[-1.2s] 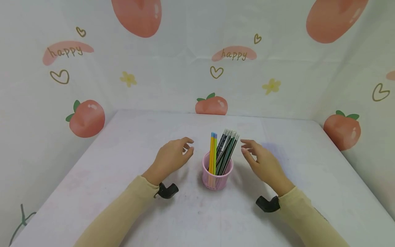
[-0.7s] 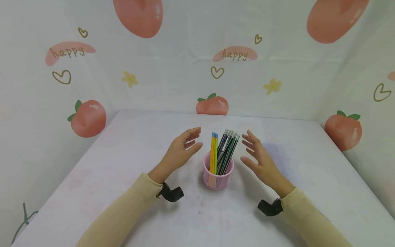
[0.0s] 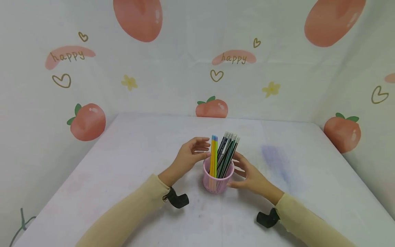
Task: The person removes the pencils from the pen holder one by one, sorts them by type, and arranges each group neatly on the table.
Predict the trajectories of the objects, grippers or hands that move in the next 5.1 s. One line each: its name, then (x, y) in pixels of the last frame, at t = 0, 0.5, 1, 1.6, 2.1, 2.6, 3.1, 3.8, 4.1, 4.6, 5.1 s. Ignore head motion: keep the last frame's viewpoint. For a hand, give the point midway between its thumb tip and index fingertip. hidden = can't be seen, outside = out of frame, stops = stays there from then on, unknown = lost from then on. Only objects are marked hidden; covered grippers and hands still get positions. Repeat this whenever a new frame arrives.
yellow pencil with blue eraser: (212, 157) (212, 157) (212, 158) (212, 158) (212, 157) (210, 149) (195, 118) (187, 155) (187, 162) stops
left hand: (208, 147) (211, 150) (211, 151) (211, 151) (211, 150) (207, 139) (189, 105) (184, 140) (186, 150) (188, 152) (189, 153)
right hand: (227, 167) (221, 172) (219, 176) stops

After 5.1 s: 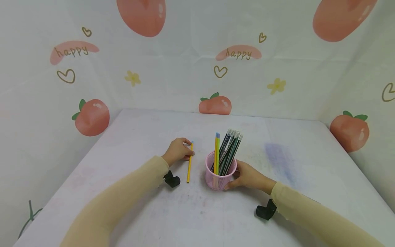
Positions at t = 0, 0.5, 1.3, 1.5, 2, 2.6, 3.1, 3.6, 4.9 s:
yellow pencil with blue eraser: (216, 156) (216, 156) (216, 156) (216, 156) (216, 156) (216, 156) (216, 156) (214, 151) (189, 130)
left hand: (191, 150) (191, 150) (189, 138) (192, 130) (207, 130) (215, 147) (215, 149) (213, 142) (187, 112)

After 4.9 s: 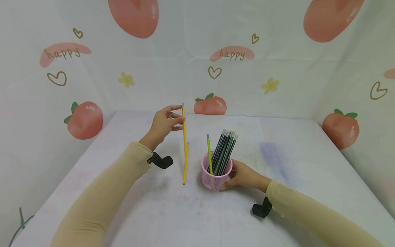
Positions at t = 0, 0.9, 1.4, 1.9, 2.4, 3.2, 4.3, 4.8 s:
yellow pencil with blue eraser: (185, 131) (179, 162) stops
left hand: (182, 113) (180, 147) (181, 150) (181, 150) (181, 151) (180, 146) (205, 139) (208, 148)

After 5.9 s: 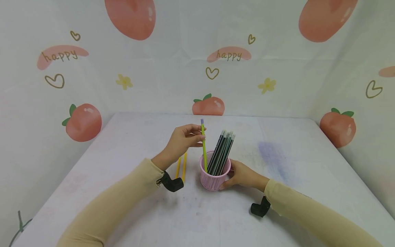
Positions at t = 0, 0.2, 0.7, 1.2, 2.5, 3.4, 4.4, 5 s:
lime green pencil: (204, 145) (202, 141) (189, 128) (179, 137) (173, 164) stops
left hand: (202, 135) (199, 127) (185, 111) (178, 119) (174, 150) (175, 150) (175, 151) (174, 141)

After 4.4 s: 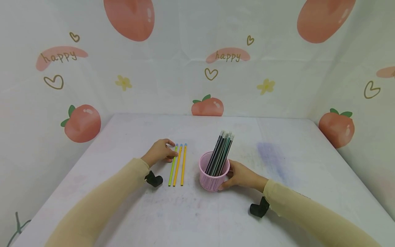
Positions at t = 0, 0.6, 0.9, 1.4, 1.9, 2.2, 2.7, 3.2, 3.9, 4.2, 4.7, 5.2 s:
left hand: (174, 151) (173, 141) (178, 134) (195, 146) (203, 173) (205, 177) stops
right hand: (215, 176) (215, 176) (215, 176) (215, 176) (215, 177) (215, 177) (215, 177) (218, 175) (235, 146) (230, 150) stops

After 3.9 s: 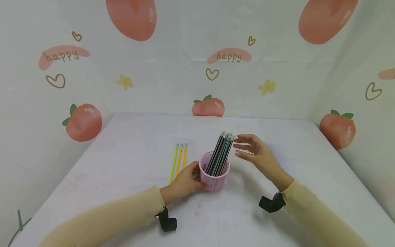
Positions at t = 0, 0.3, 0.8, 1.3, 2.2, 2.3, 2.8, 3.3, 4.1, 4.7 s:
black striped pencil: hidden (225, 157) (225, 157) (225, 156) (249, 124) (250, 123) (242, 144) (236, 161) stops
right hand: (235, 146) (230, 151) (227, 152) (228, 150) (255, 108) (256, 108) (241, 128) (233, 146) (231, 149) (230, 149)

